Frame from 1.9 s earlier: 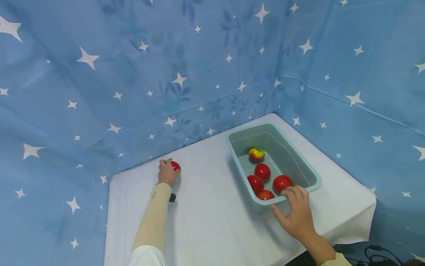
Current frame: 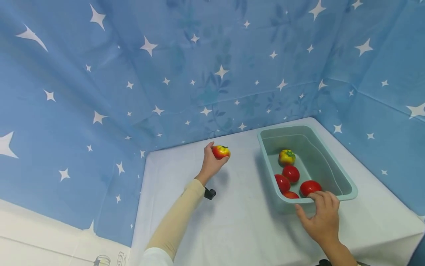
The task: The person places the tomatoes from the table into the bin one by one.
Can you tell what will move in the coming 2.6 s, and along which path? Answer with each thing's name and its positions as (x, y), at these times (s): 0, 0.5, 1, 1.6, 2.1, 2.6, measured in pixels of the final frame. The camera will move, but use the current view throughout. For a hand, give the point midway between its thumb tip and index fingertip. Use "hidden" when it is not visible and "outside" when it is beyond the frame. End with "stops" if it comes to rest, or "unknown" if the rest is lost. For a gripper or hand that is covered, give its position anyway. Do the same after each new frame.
yellow-red bell pepper: (221, 153) (248, 150) (274, 159) (288, 164) (291, 173) (289, 175)
left hand: (224, 150) (252, 148) (278, 158) (291, 165) (294, 172) (294, 173)

